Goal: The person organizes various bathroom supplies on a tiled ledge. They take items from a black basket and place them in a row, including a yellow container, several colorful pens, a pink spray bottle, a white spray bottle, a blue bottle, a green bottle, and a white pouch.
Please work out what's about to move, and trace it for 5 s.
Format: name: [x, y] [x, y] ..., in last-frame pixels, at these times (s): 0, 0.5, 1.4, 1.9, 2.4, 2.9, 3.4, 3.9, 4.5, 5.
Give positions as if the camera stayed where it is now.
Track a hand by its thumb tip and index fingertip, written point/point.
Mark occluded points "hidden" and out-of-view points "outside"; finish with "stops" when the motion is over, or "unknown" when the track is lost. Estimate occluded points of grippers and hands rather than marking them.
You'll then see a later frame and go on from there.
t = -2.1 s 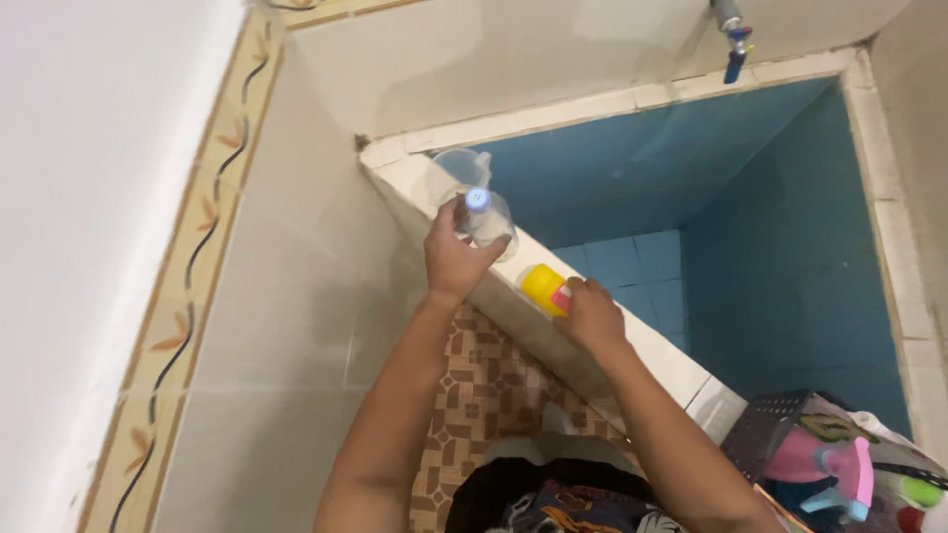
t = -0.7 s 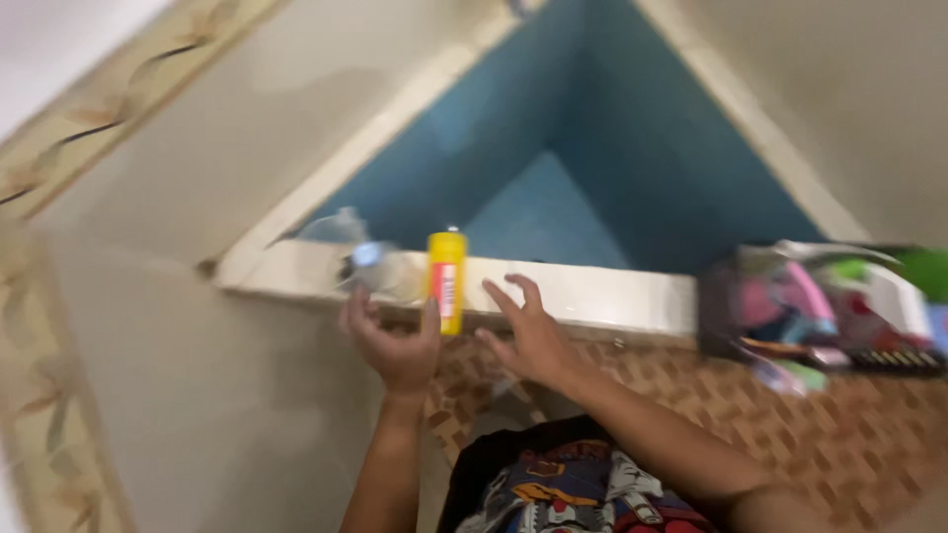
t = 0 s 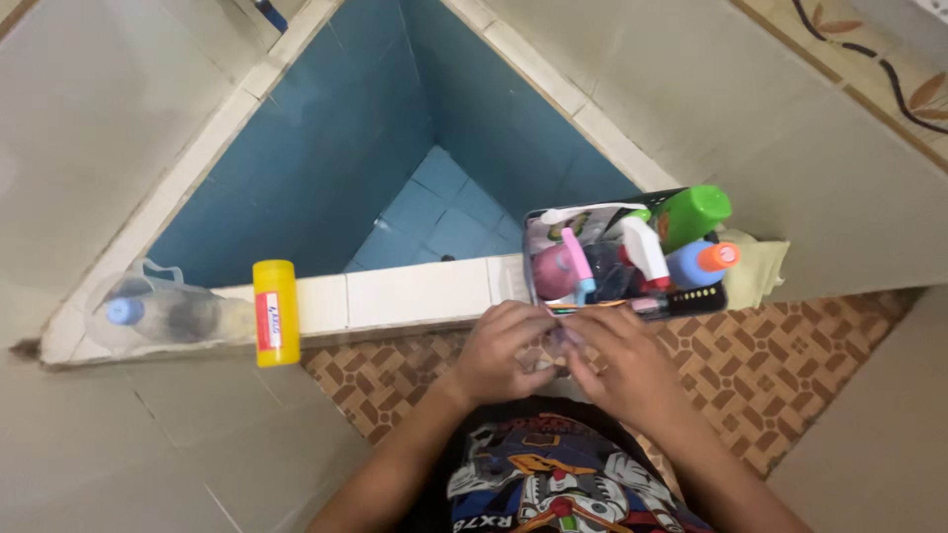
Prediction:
purple toothbrush: [558, 336] [532, 325] [331, 321] [315, 301] stops
light pink toothbrush: [569, 329] [569, 329] [569, 329] [569, 329] [569, 329] [569, 329] [569, 329] [568, 322] [478, 356] [402, 325]
left hand: [551, 363]/[551, 325] [544, 342]/[536, 306] [357, 373]/[348, 360] [333, 349]/[342, 345] [331, 347]/[341, 347] [327, 377]/[346, 371] [484, 351]/[482, 340] [572, 339]/[578, 313] [476, 336]/[478, 312] [399, 388]/[396, 368]
right hand: [568, 348]/[568, 317] [554, 356]/[560, 316] [344, 346]/[345, 344] [315, 317]/[319, 324] [310, 317]/[317, 321] [359, 344]/[362, 344] [478, 385]/[477, 376] [575, 364]/[572, 353] [492, 374]/[485, 361] [391, 343]/[388, 342]

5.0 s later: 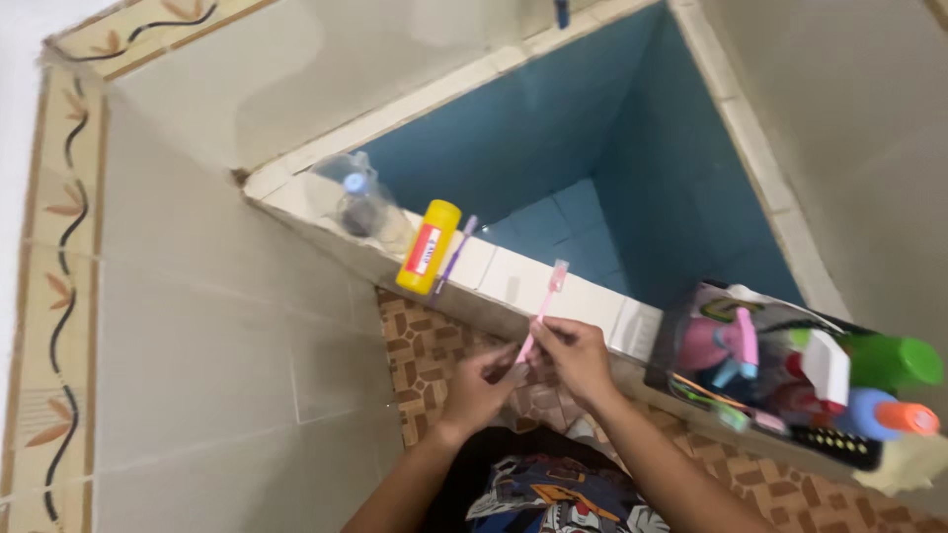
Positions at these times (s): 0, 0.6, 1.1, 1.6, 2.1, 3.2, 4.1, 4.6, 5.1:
light pink toothbrush: [539, 315] [475, 287] [467, 264] stops
lime green toothbrush: [721, 413] [721, 413] [721, 413] [721, 413] [721, 413] [748, 400] [642, 351] [533, 301] [490, 274]
left hand: [524, 370]/[524, 350] [456, 333]/[464, 338] [450, 313]/[456, 325] [452, 316]/[458, 326] [507, 350]/[509, 345] [738, 416]/[748, 382] [615, 392]/[616, 380] [510, 359]/[513, 348] [463, 326]/[467, 328]
right hand: [534, 327]/[527, 325] [471, 285]/[474, 283] [460, 262]/[466, 266] [463, 262]/[472, 265] [519, 346]/[518, 339] [753, 413]/[782, 401] [647, 361]/[651, 339] [521, 331]/[517, 319] [483, 288]/[484, 286]

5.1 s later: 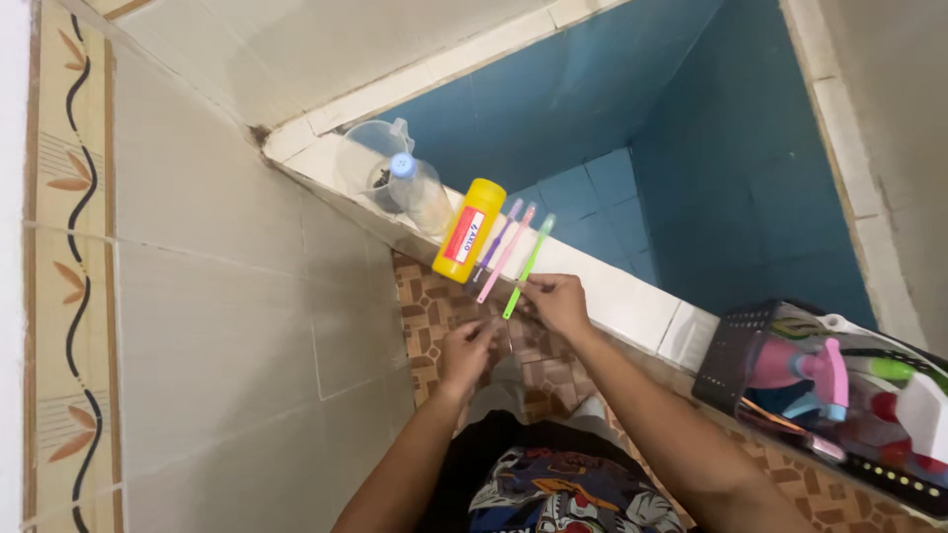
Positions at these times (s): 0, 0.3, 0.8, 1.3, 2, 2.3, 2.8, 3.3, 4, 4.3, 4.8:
red toothbrush with pink head: [812, 441] [812, 441] [812, 441] [812, 441] [812, 441] [812, 441] [812, 441] hidden hidden hidden [905, 518]
left hand: [496, 324]/[498, 324] [505, 314]/[513, 320] [503, 312]/[511, 317] [501, 311]/[506, 316] [617, 376]/[618, 371] [763, 432]/[765, 416] [880, 528]/[873, 481] [824, 524]/[811, 484] [807, 512]/[777, 463] [813, 508]/[800, 457] [869, 528]/[893, 525]
right hand: [520, 285]/[521, 281] [520, 279]/[519, 281] [520, 276]/[518, 282] [521, 278]/[520, 282] [643, 386]/[637, 373] [792, 464]/[795, 451] [913, 516]/[917, 489] [837, 496]/[836, 468] [832, 471]/[833, 459] [842, 487]/[860, 470] outside

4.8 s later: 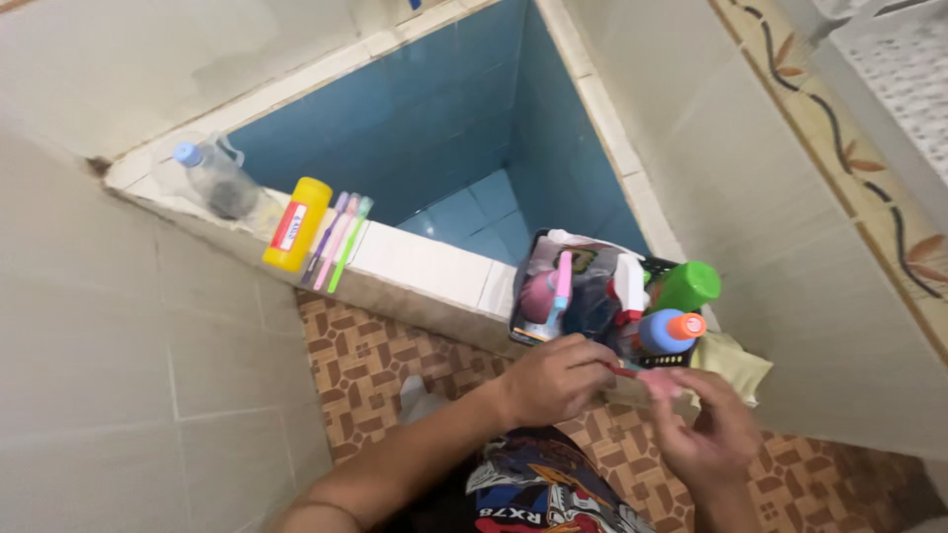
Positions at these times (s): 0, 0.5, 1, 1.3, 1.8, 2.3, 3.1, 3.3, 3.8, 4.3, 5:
red toothbrush with pink head: [622, 373] [512, 335] [393, 282] [379, 255] [371, 250] stops
left hand: [596, 389]/[605, 377] [477, 358]/[480, 344] [381, 340]/[394, 335] [368, 311]/[375, 309] [369, 308]/[375, 311] [367, 305]/[372, 304] [407, 358]/[408, 358] [468, 360]/[476, 355] [574, 383]/[573, 364] [565, 382]/[557, 365] [572, 377]/[571, 354]
right hand: [652, 380]/[676, 366] [534, 320]/[552, 294] [383, 312]/[379, 309] [366, 271]/[365, 275] [367, 271]/[368, 279] [365, 266]/[366, 274] [398, 328]/[398, 327] [482, 388]/[486, 389] [585, 369]/[596, 342] [569, 380]/[565, 371] [569, 370]/[581, 348]

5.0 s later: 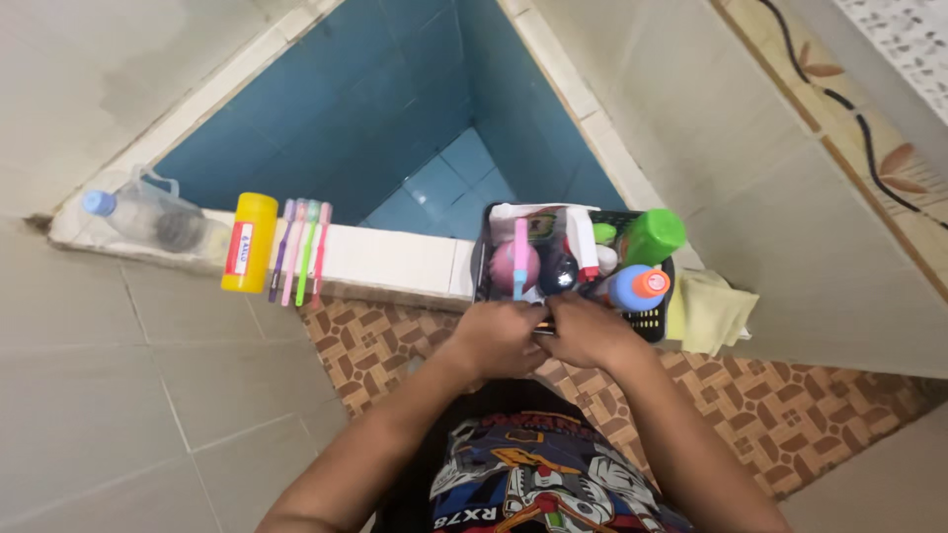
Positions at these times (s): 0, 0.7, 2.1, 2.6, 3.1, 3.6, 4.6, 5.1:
teal green toothbrush: hidden [527, 310] [361, 276] [363, 262] [356, 250] [351, 251] [341, 254] [341, 254]
left hand: [540, 345]/[536, 323] [502, 319]/[507, 309] [350, 324]/[356, 313] [362, 314]/[371, 319] [358, 307]/[367, 312] [368, 320]/[376, 322] [528, 340]/[535, 321] [541, 325]/[544, 313]
right hand: [539, 338]/[551, 311] [535, 340]/[546, 317] [347, 305]/[349, 299] [349, 280]/[355, 279] [343, 272]/[351, 277] [343, 271]/[349, 277] [574, 313]/[566, 311] [522, 307]/[533, 324]

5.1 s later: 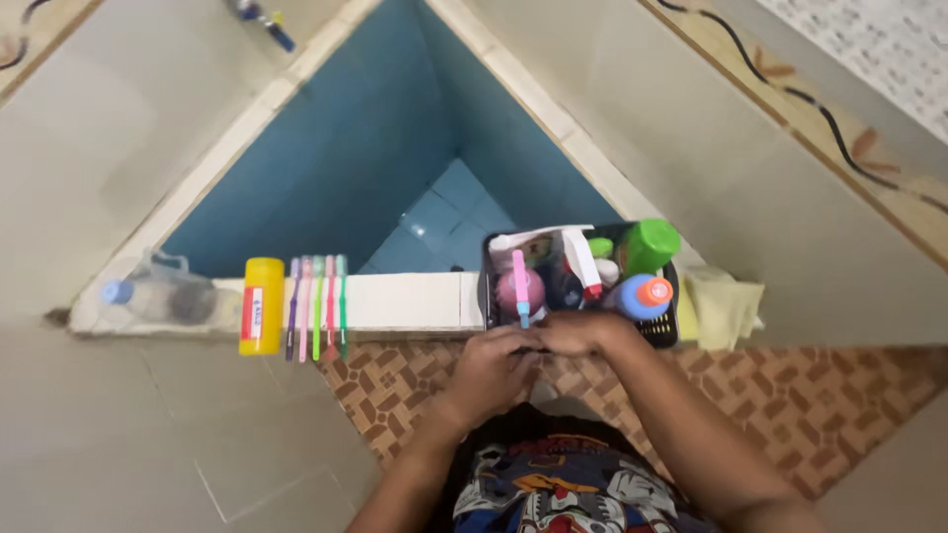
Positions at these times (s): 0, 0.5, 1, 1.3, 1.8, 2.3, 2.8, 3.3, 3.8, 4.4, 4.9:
orange toothbrush: [541, 335] [547, 349] [589, 311] [600, 320] [468, 345] [377, 356] [341, 342] [338, 314] [315, 310] [324, 307] [329, 303]
left hand: [535, 356]/[536, 344] [546, 361]/[544, 341] [545, 371]/[545, 344] [536, 369]/[526, 327] [418, 359]/[420, 344] [396, 373]/[403, 353] [365, 372]/[375, 363] [367, 359]/[377, 361] [367, 357]/[379, 358] [372, 372]/[380, 371] [392, 336]/[399, 337]
right hand: [521, 335]/[537, 348] [555, 353]/[557, 361] [597, 320]/[587, 304] [654, 310]/[643, 291] [552, 339]/[545, 326] [413, 414]/[413, 413] [354, 337]/[364, 328] [350, 306]/[357, 310] [335, 303]/[345, 304] [349, 308]/[360, 303] [444, 372]/[443, 366]

